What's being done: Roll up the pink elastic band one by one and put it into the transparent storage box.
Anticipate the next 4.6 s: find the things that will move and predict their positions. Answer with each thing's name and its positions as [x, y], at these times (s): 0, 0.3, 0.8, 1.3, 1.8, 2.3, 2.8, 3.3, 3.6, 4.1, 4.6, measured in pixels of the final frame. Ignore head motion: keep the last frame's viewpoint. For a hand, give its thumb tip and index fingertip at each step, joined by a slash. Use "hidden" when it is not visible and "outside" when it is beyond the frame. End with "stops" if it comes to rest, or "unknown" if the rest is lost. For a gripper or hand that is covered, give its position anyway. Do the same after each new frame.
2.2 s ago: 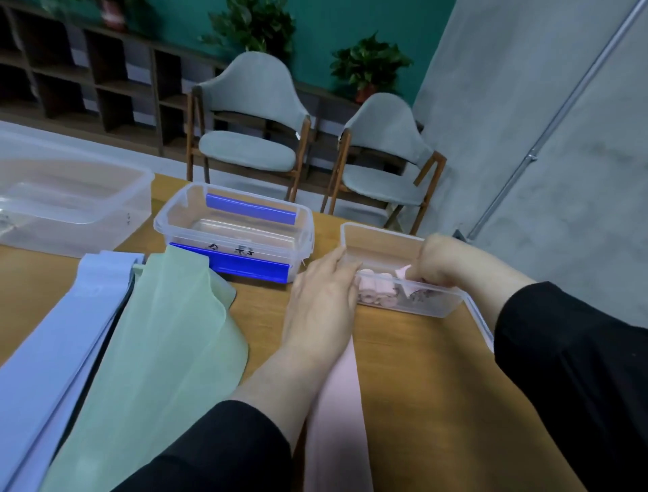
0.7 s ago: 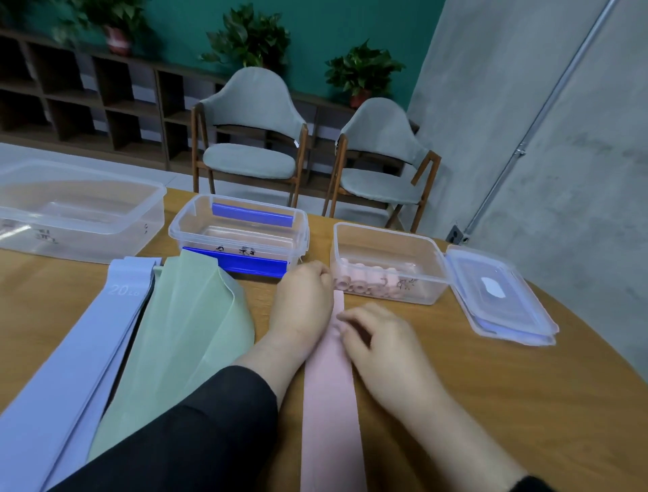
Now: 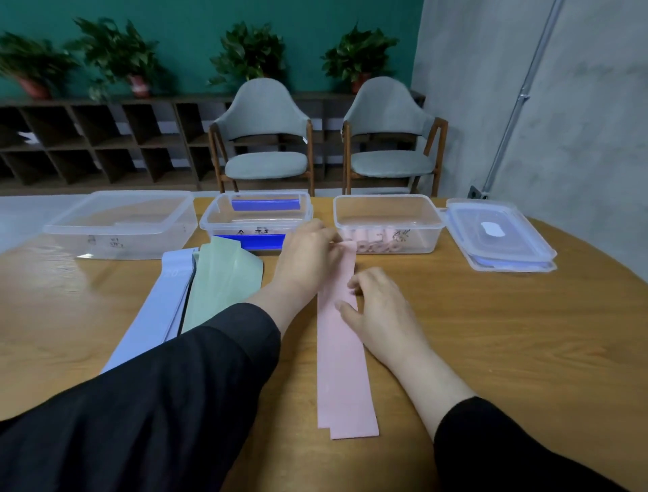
pink elastic band: [345, 330] [365, 298] [413, 314] [412, 331] stops
left hand: [337, 244]/[338, 242] [363, 196]/[366, 201] [377, 193]/[374, 171] [394, 332]/[392, 312] [433, 451]/[426, 432] [426, 420]/[422, 418] [421, 415]/[414, 417] [419, 405]/[415, 405] [423, 410]/[413, 409] [420, 403]/[412, 401] [423, 398]/[410, 400]
right hand: [339, 305]/[349, 291] [357, 292]/[366, 303] [429, 330]/[433, 327] [430, 367]/[421, 350] [448, 449]/[446, 435] [442, 425]/[444, 429] [447, 429]/[437, 429] [446, 418]/[436, 416] [440, 413]/[432, 419] [445, 413]/[434, 410] [440, 402]/[434, 404]

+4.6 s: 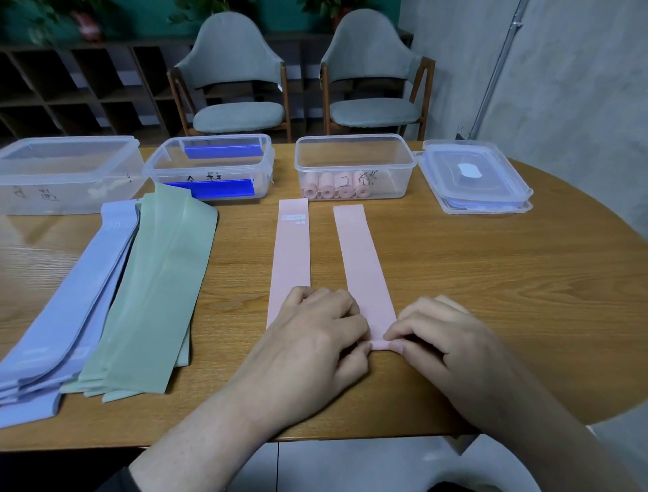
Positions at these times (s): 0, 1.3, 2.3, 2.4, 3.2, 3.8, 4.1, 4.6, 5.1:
pink elastic band: [366, 276] [363, 274] [365, 280] [366, 281] [365, 285] [366, 287] [366, 288] [366, 292] [367, 296]
left hand: [374, 340]/[363, 343] [366, 339]/[361, 329] [363, 324]/[361, 327] [365, 326]/[364, 325] [361, 323]/[362, 322] [361, 325]/[361, 319] [362, 318]/[363, 316] [362, 323]/[364, 315] [360, 323]/[360, 317]
right hand: [393, 344]/[387, 346] [391, 334]/[381, 331] [390, 339]/[381, 328] [390, 331]/[379, 329] [386, 334]/[378, 323] [387, 324]/[376, 319] [386, 330]/[379, 319] [387, 325]/[376, 316] [388, 325]/[377, 319]

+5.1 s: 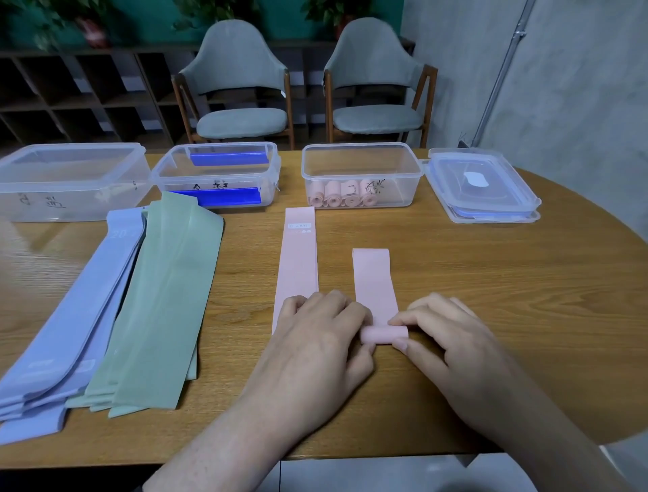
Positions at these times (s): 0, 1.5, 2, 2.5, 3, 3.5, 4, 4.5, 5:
pink elastic band: [378, 308] [380, 317] [381, 321] [381, 324] [383, 327] [384, 329] [384, 322] [380, 307] [391, 286]
left hand: [371, 337]/[371, 329] [370, 336]/[371, 326] [370, 335]/[372, 325] [369, 338]/[369, 323] [371, 335]/[369, 325] [371, 336]/[372, 321] [367, 317]/[372, 307] [381, 316]/[375, 300] [380, 284]/[387, 264]
right hand: [400, 339]/[388, 331] [394, 344]/[386, 327] [395, 346]/[387, 327] [396, 343]/[387, 326] [393, 351]/[387, 326] [395, 343]/[386, 329] [390, 329]/[378, 311] [392, 301]/[380, 294] [387, 291]/[377, 278]

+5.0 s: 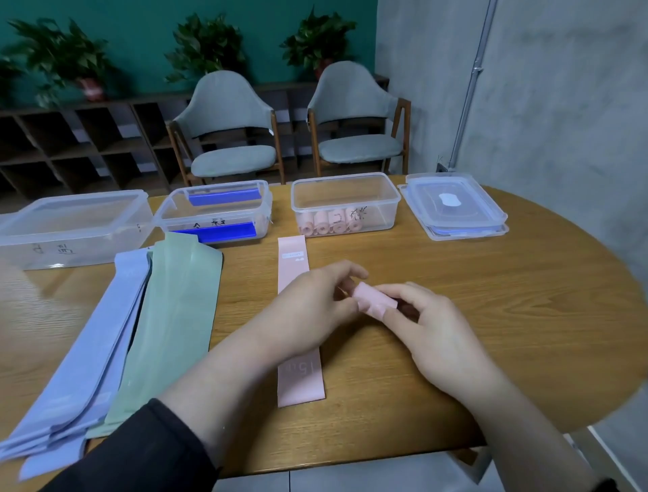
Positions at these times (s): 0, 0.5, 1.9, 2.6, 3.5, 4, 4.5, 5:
pink elastic band: [375, 301] [361, 260] [369, 217] stops
left hand: [366, 301]/[371, 282] [358, 250]/[370, 240] [322, 205]/[327, 207] [322, 206]/[324, 214] [285, 159]/[287, 179] [302, 401]/[300, 383] [288, 393]/[291, 391] [291, 388]/[286, 386]
right hand: [373, 306]/[363, 295] [365, 253]/[355, 251] [357, 210]/[377, 204] [359, 208]/[374, 209] [297, 248]/[302, 259] [304, 399]/[309, 397] [304, 392]/[307, 397] [303, 387]/[302, 393]

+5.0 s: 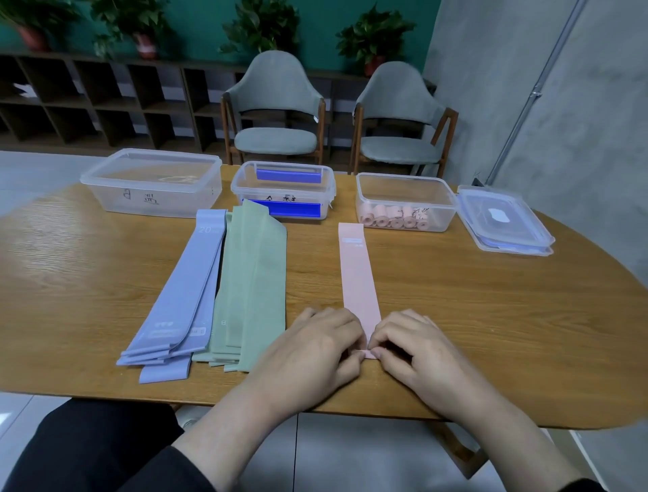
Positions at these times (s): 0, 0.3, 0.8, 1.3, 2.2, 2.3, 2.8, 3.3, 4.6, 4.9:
pink elastic band: [358, 286] [359, 286] [361, 285] [363, 286] [364, 288] [364, 288] [365, 291] [366, 294] [365, 301] [366, 303]
left hand: [365, 351]/[360, 349] [359, 353]/[354, 350] [356, 337]/[351, 342] [354, 338]/[349, 342] [354, 332]/[350, 336] [355, 330]/[350, 335] [356, 333]/[350, 334] [354, 337]/[352, 333] [355, 337]/[354, 329] [354, 330]/[353, 330]
right hand: [373, 352]/[373, 357] [372, 358]/[371, 357] [376, 346]/[370, 350] [376, 346]/[367, 346] [376, 338]/[369, 336] [376, 339]/[367, 338] [375, 338]/[363, 335] [378, 333]/[366, 337] [375, 338]/[371, 336] [376, 345]/[375, 337]

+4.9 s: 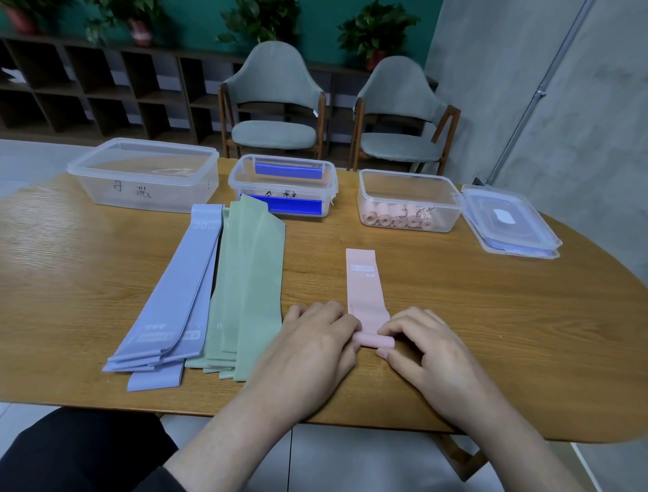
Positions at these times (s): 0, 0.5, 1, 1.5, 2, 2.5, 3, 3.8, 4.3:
pink elastic band: [367, 304] [365, 307] [366, 311] [366, 315] [366, 319] [368, 322] [367, 323] [368, 329] [368, 332]
right hand: [380, 351]/[379, 343] [381, 348]/[377, 342] [380, 345]/[374, 341] [382, 344]/[372, 339] [378, 349]/[373, 330] [380, 350]/[377, 335] stops

